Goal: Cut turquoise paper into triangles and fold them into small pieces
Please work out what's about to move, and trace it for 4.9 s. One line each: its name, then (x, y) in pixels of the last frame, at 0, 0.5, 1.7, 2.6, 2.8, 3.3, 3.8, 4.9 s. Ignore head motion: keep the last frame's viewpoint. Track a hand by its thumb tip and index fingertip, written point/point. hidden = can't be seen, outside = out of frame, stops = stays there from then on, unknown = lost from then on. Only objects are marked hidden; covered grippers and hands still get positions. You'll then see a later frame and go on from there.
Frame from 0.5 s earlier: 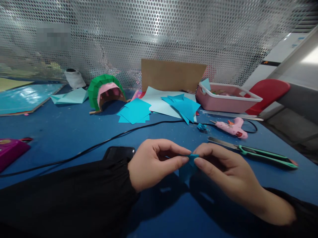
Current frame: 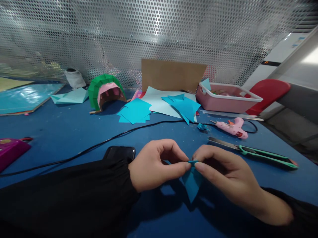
small folded turquoise paper: (192, 180) (197, 191) (188, 150) (183, 154) (182, 153) (181, 151) (187, 161) (184, 154)
left hand: (192, 168)/(185, 165) (195, 178)/(188, 179) (187, 156)/(178, 150) (185, 155)/(185, 145) (183, 151)/(181, 142) (186, 159)/(182, 143) (190, 172)/(193, 155) (196, 158)/(183, 155)
right hand: (195, 164)/(197, 171) (196, 170)/(201, 177) (194, 149)/(197, 152) (197, 162)/(185, 161) (197, 164)/(185, 159) (199, 162)/(184, 158) (195, 154)/(196, 161) (195, 158)/(197, 164)

